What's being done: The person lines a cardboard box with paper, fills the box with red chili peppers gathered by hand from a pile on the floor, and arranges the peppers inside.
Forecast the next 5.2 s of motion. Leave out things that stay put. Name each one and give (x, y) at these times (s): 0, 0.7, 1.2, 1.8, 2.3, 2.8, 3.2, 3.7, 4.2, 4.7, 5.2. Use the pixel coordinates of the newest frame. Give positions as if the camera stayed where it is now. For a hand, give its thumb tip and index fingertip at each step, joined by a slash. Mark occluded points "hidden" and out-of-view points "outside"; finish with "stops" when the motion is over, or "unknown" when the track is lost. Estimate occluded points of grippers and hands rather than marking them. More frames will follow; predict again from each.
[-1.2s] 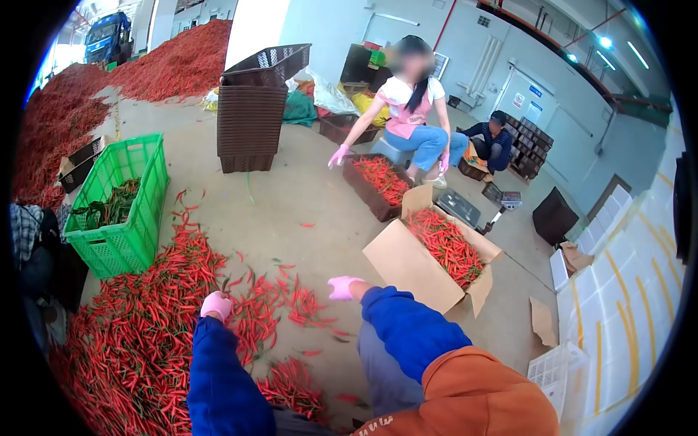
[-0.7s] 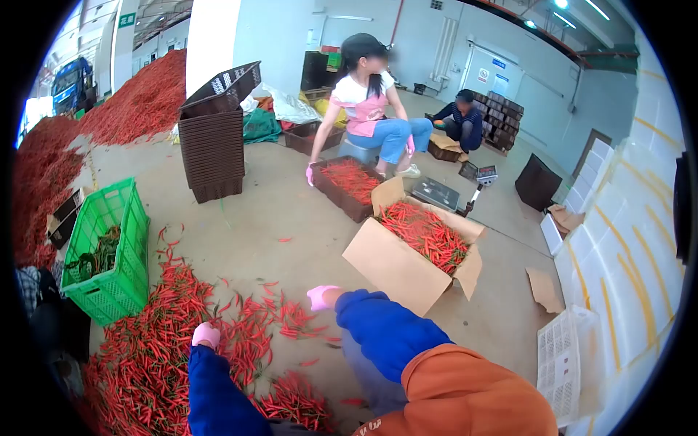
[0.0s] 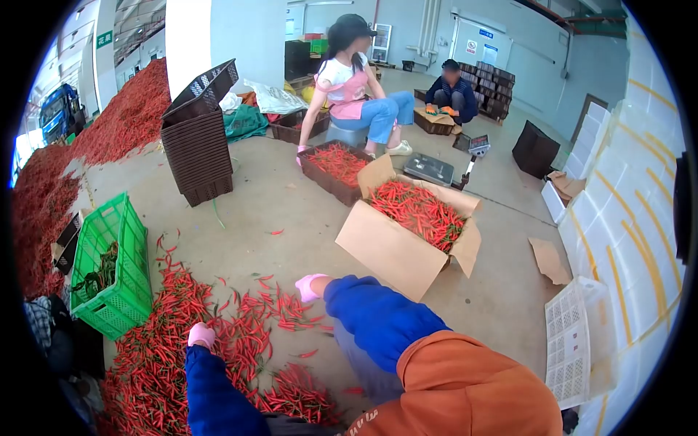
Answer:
small heap of red chili peppers: (299, 395) (299, 395) (299, 395) (299, 395) (299, 395) (286, 396) (277, 395) (266, 389) (234, 394) (234, 394) (250, 384)
orange-red chili pepper: hidden hidden hidden hidden hidden hidden hidden (246, 342) (228, 364) (235, 377) hidden
left hand: (209, 331)/(207, 330) (209, 329)/(207, 329) (209, 329)/(207, 329) (204, 314)/(203, 313) (298, 408)/(305, 400) (308, 406)/(303, 395) (240, 433)/(233, 427) (298, 396)/(286, 381) (227, 413)/(217, 407) (239, 384)/(239, 379) (269, 389)/(275, 391)
right hand: (308, 300)/(305, 293) (305, 300)/(305, 293) (306, 301)/(306, 294) (302, 288)/(299, 278) (299, 303)/(315, 293) (233, 329)/(234, 317) (251, 331)/(255, 328) (249, 350)/(250, 347) (232, 361)/(232, 360) (241, 377)/(246, 375) (275, 344)/(273, 330)

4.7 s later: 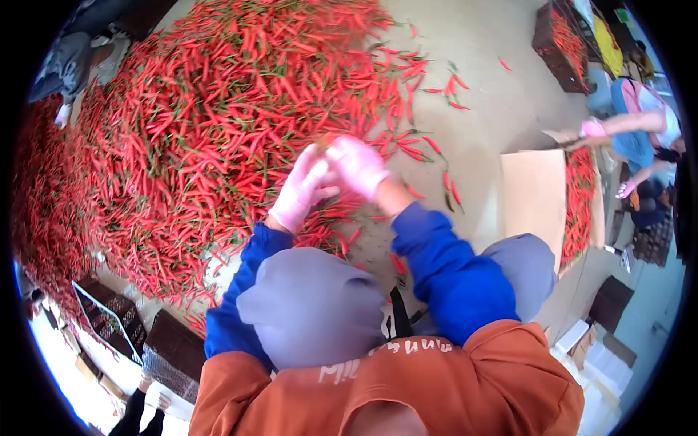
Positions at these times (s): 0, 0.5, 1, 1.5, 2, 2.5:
small heap of red chili peppers: (325, 218) (354, 207) hidden hidden hidden hidden
small handful of red chili peppers: (450, 190) (450, 190) (450, 190) (450, 190) (450, 185) (293, 167)
left hand: (320, 165)/(322, 152) (348, 203)/(348, 209) (346, 205)/(351, 209) (313, 143)/(321, 138) (352, 212)/(357, 211) (340, 213)/(344, 210)
right hand: (329, 153)/(333, 152) (399, 151)/(411, 134) (372, 116)/(378, 114) (343, 148)/(345, 141) (450, 192)/(463, 190) (307, 170)/(296, 151)

